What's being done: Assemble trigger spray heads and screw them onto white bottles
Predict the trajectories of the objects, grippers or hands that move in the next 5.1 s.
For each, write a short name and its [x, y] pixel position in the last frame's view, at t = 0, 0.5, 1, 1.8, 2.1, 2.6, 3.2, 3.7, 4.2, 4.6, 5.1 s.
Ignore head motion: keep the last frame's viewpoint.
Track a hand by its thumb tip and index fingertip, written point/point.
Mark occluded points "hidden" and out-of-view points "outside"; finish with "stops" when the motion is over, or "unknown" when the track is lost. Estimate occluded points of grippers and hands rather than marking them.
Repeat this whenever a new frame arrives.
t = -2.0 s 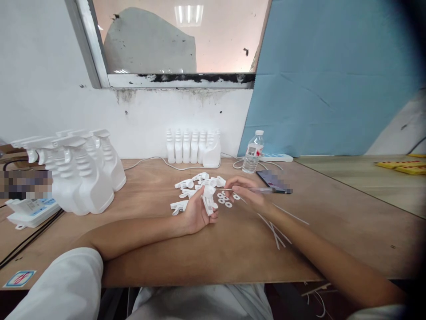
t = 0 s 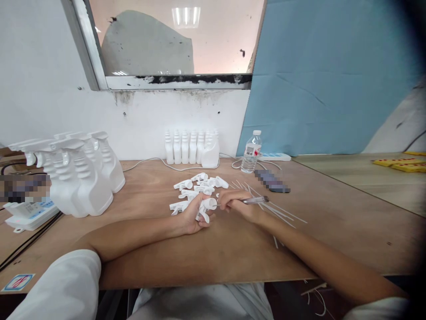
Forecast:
metal pick tool with clear handle: [250, 201] [248, 207] [245, 216] [246, 217] [249, 228] [249, 229] [262, 207] [263, 217] [255, 235] [245, 227] [254, 218]
left hand: [209, 199]/[208, 207] [208, 196]/[208, 206] [207, 195]/[203, 206] [209, 196]/[205, 208] [209, 196]/[204, 211] [211, 195]/[205, 214] [214, 202]/[210, 216] [215, 201]/[211, 215] [212, 199]/[207, 212] [212, 198]/[207, 211] [211, 193]/[211, 207]
right hand: [225, 201]/[226, 213] [222, 201]/[217, 212] [221, 205]/[208, 204] [221, 205]/[206, 204] [222, 214]/[210, 208] [223, 214]/[210, 208] [234, 200]/[232, 212] [231, 213]/[229, 218] [222, 224]/[218, 217] [221, 211]/[211, 206] [233, 198]/[220, 198]

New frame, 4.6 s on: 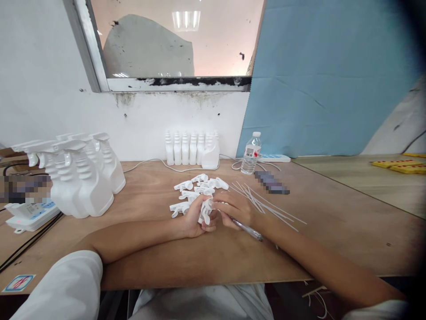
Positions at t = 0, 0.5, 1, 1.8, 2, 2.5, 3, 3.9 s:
metal pick tool with clear handle: [245, 228] [254, 219] [256, 184] [243, 188] [243, 189] [244, 190] [244, 191] [239, 154]
white plastic bottle: [94, 190] [94, 190] [94, 190] [94, 190] [94, 190] [94, 190] [104, 186] [195, 202]
white trigger spray head: [67, 146] [67, 146] [67, 146] [67, 146] [67, 146] [77, 144] [87, 142] [211, 146]
left hand: [212, 199]/[208, 212] [212, 194]/[212, 207] [217, 198]/[212, 197] [213, 191]/[210, 190] [194, 166]/[190, 164] [91, 141]/[75, 138] [103, 143]/[94, 147] [204, 137]/[204, 135]
right hand: [221, 212]/[212, 207] [233, 199]/[221, 199] [234, 193]/[235, 202] [229, 194]/[225, 198] [229, 195]/[224, 199] [226, 195]/[222, 199] [225, 195]/[222, 200] [202, 162]/[205, 154]

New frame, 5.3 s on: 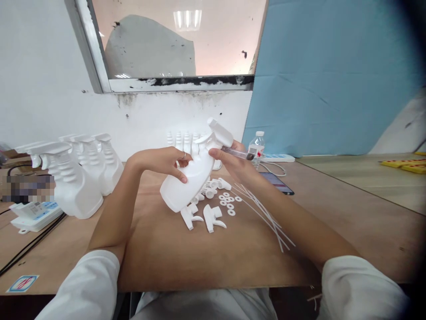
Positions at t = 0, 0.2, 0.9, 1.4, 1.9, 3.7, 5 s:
metal pick tool with clear handle: [236, 153] [243, 155] [247, 170] [321, 137] [322, 137] hidden [261, 187]
white plastic bottle: [186, 182] [184, 191] [158, 175] [160, 162] [192, 151] [195, 154] [195, 154]
white trigger spray head: [218, 135] [221, 134] [235, 160] [340, 89] [289, 109] hidden [229, 203]
thin white dip tube: hidden hidden hidden [256, 132] [276, 163] hidden [257, 225]
left hand: [188, 181]/[189, 171] [182, 186]/[190, 178] [164, 159]/[172, 178] [173, 144]/[176, 161] [186, 144]/[187, 143] [229, 231]/[223, 227] [226, 206]/[231, 204]
right hand: [211, 151]/[211, 145] [217, 155]/[210, 146] [218, 173]/[214, 156] [301, 123]/[282, 111] [299, 115]/[290, 126] unknown

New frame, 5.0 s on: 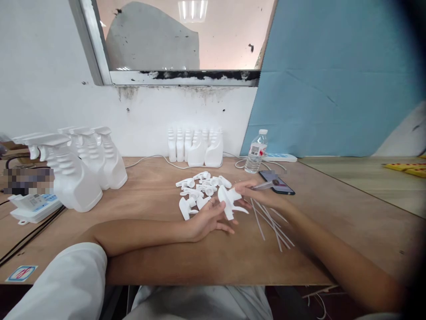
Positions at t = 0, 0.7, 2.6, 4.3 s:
metal pick tool with clear handle: [263, 186] [266, 190] hidden [263, 222]
white trigger spray head: [230, 201] [221, 215] stops
left hand: [226, 204]/[230, 202] [222, 198]/[225, 217] stops

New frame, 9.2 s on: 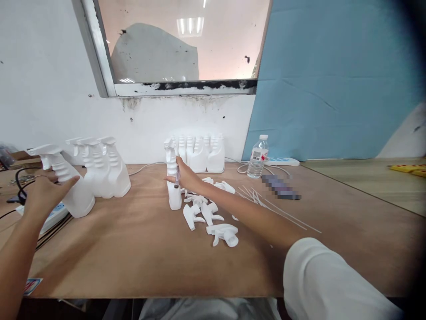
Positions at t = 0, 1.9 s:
metal pick tool with clear handle: [178, 175] [160, 174]
white spray bottle with trigger: [173, 181] [158, 181]
white spray bottle with trigger: [73, 188] [144, 181]
left hand: [78, 178]/[64, 180] [76, 157]/[101, 165]
right hand: [166, 178]/[170, 162] [149, 176]/[155, 161]

